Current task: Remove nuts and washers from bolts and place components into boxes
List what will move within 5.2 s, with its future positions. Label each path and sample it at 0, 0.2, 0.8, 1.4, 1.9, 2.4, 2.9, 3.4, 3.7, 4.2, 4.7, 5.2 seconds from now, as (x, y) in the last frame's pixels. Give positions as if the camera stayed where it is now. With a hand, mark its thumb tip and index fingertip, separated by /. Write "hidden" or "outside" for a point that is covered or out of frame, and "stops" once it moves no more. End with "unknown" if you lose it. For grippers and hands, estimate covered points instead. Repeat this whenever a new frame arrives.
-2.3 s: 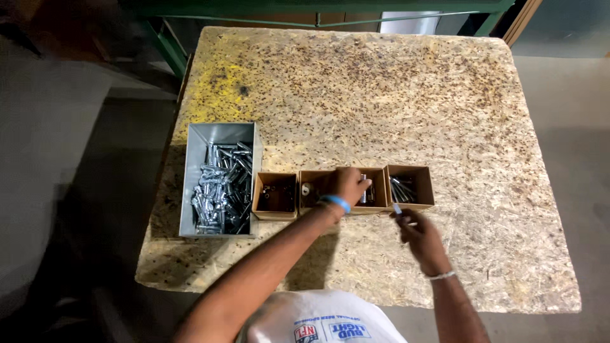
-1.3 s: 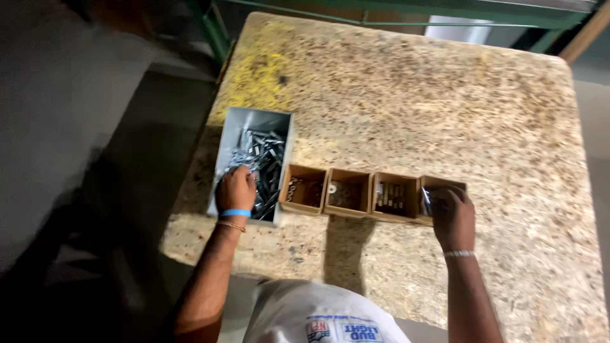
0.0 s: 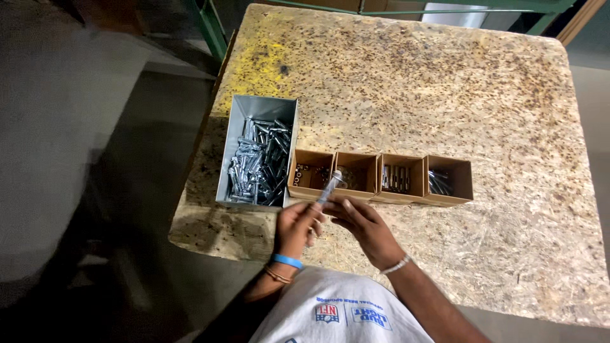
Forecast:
steel bolt: (329, 190) (360, 194) (350, 203) (339, 181) (326, 168) (326, 167) (330, 169) (351, 178) (384, 186) (418, 203) (449, 203) (434, 173)
left hand: (319, 203)/(324, 210) (345, 209)/(335, 222) (343, 201)/(347, 200) (336, 181)/(336, 181) (306, 177)/(317, 157) (307, 177)/(314, 157) (314, 159)/(313, 173) (350, 181)/(349, 171) (369, 175)/(368, 159) (385, 170)/(388, 163) (397, 172)/(401, 169) (378, 163)/(383, 167)
right hand: (342, 201)/(328, 198) (357, 200)/(344, 200) (353, 204)/(356, 219) (342, 184)/(336, 182) (330, 172)/(324, 166) (331, 169)/(327, 164) (331, 171)/(326, 164) (353, 182)/(349, 176) (386, 193)/(382, 188) (419, 213)/(419, 206) (451, 210)/(458, 203) (444, 187)/(435, 180)

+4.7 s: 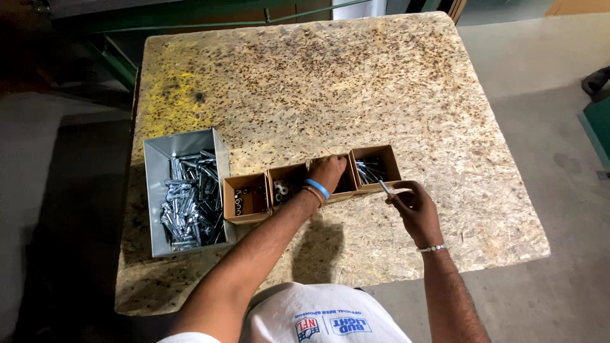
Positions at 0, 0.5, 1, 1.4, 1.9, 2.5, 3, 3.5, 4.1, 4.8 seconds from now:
steel bolt: (385, 189) (368, 162) hidden hidden hidden hidden hidden hidden hidden hidden
steel bolt: hidden hidden hidden hidden (273, 208) (271, 196) (255, 186) (261, 185) (323, 187) (376, 194)
left hand: (337, 169)/(340, 165) (314, 167)/(319, 170) (213, 192)/(205, 196) (201, 192)/(204, 204) (258, 226)/(260, 227) (256, 192)/(261, 200) (238, 181)/(243, 195) (260, 190)/(255, 175) (310, 180)/(306, 178) (335, 169)/(332, 164)
right hand: (387, 195)/(393, 186) (380, 173)/(371, 168) (335, 193)/(325, 192) (304, 208)/(296, 201) (276, 214)/(272, 218) (276, 199)/(271, 195) (262, 188)/(259, 188) (269, 189)/(264, 187) (326, 195)/(320, 185) (379, 200)/(382, 193)

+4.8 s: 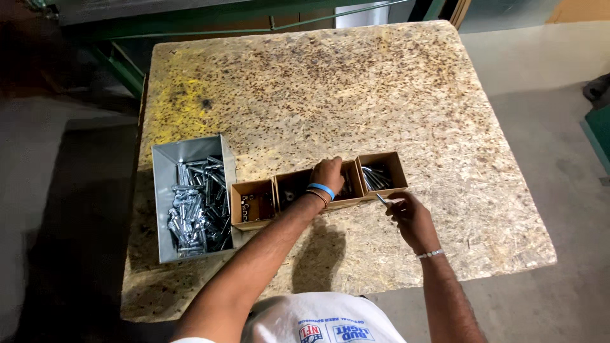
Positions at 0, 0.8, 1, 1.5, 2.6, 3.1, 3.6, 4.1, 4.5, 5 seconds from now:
steel bolt: (383, 200) (371, 176) hidden hidden hidden hidden hidden hidden hidden hidden
steel bolt: hidden hidden hidden hidden (266, 211) (285, 220) (299, 210) (299, 204) (293, 199) (279, 193)
left hand: (341, 175)/(338, 170) (252, 179)/(250, 184) (210, 208)/(206, 205) (211, 215)/(199, 206) (270, 235)/(271, 239) (275, 220)/(274, 218) (289, 204)/(290, 206) (290, 199)/(294, 198) (287, 182)/(286, 196) (263, 183)/(260, 208)
right hand: (386, 206)/(389, 199) (375, 177)/(371, 172) (362, 176)/(357, 169) (303, 205)/(294, 200) (263, 217)/(261, 218) (290, 217)/(281, 220) (301, 211)/(295, 208) (302, 217)/(294, 207) (293, 202)/(293, 209) (277, 195)/(277, 199)

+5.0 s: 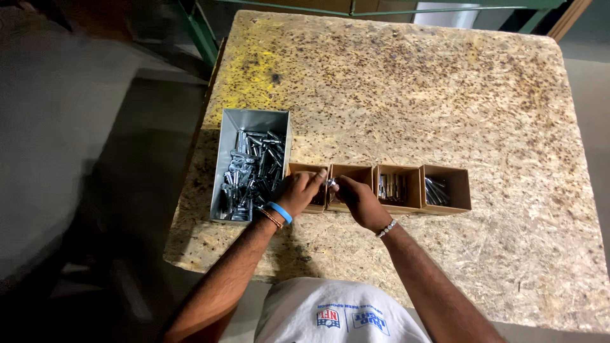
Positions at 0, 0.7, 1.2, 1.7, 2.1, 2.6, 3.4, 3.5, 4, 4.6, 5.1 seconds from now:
steel bolt: (333, 185) (347, 195) (382, 209) (454, 210) (432, 183) hidden hidden hidden hidden hidden hidden
steel bolt: hidden hidden hidden hidden hidden hidden hidden hidden (328, 218) (325, 200) (318, 189)
left hand: (322, 171)/(311, 195) (345, 194)/(344, 187) (382, 201)/(381, 195) (391, 179)/(392, 172) (333, 157)/(332, 157) (271, 188)/(269, 182) (275, 193)/(272, 199) (283, 202)/(286, 208) (318, 216)/(324, 211) (312, 189)/(309, 204) (311, 184)/(313, 185)
right hand: (331, 186)/(329, 191) (349, 205)/(344, 199) (377, 220)/(383, 208) (448, 220)/(456, 206) (439, 189)/(433, 186) (392, 202)/(385, 196) (335, 221)/(330, 214) (327, 213)/(318, 210) (334, 219)/(326, 227) (329, 201)/(323, 206) (315, 188)/(312, 192)

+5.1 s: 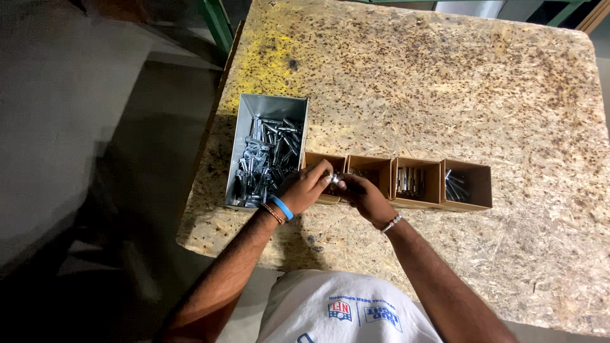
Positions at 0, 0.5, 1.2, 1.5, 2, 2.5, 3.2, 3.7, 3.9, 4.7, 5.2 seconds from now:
steel bolt: (336, 180) (337, 181) (338, 180) (349, 184) (388, 205) (417, 223) (472, 199) hidden hidden hidden hidden
metal sleeve: hidden hidden hidden hidden (387, 204) (415, 210) hidden hidden hidden hidden hidden
steel bolt: hidden hidden hidden hidden hidden hidden hidden hidden hidden (292, 197) (330, 192)
left hand: (330, 175)/(331, 175) (339, 166)/(334, 174) (331, 168)/(331, 179) (345, 177)/(342, 171) (378, 180)/(371, 169) (413, 207)/(417, 198) (421, 171)/(414, 167) (267, 168)/(264, 176) (264, 182)/(260, 177) (292, 199)/(296, 196) (330, 181)/(316, 205)
right hand: (334, 179)/(329, 182) (340, 183)/(335, 181) (341, 183)/(336, 180) (352, 188)/(347, 184) (389, 210)/(383, 203) (408, 225)/(411, 222) (462, 214)/(471, 203) (427, 185)/(429, 175) (375, 204)/(371, 198) (317, 209)/(316, 189) (330, 196)/(328, 202)

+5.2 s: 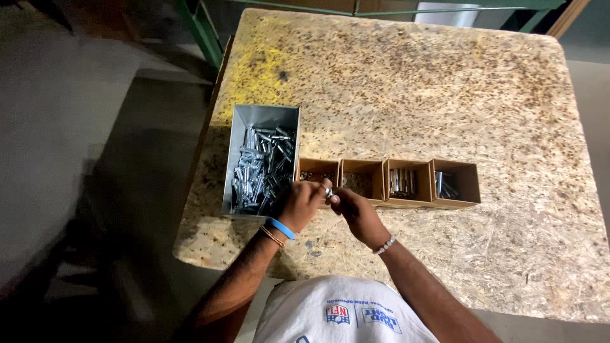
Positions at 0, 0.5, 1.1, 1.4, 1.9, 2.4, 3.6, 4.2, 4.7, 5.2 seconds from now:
steel bolt: (330, 193) (328, 177) (330, 181) (352, 183) (376, 203) (399, 212) (395, 184) (451, 174) hidden hidden
metal washer: hidden (327, 177) (329, 181) (348, 178) hidden hidden hidden hidden hidden hidden
metal sleeve: hidden hidden hidden hidden (374, 201) (399, 212) (393, 185) hidden hidden hidden
left hand: (330, 182)/(317, 206) (321, 173)/(328, 170) (312, 167)/(308, 180) (325, 183)/(322, 174) (376, 201)/(368, 198) (403, 197)/(391, 199) (357, 190)/(360, 194) (282, 187)/(280, 187) (270, 195)/(260, 197) (301, 186)/(292, 180)
right hand: (330, 197)/(328, 204) (325, 181)/(323, 180) (330, 182)/(330, 178) (349, 183)/(350, 177) (374, 211)/(370, 200) (395, 213)/(393, 211) (397, 187)/(392, 176) (448, 184)/(450, 182) (418, 195)/(417, 187) (359, 210)/(357, 196)

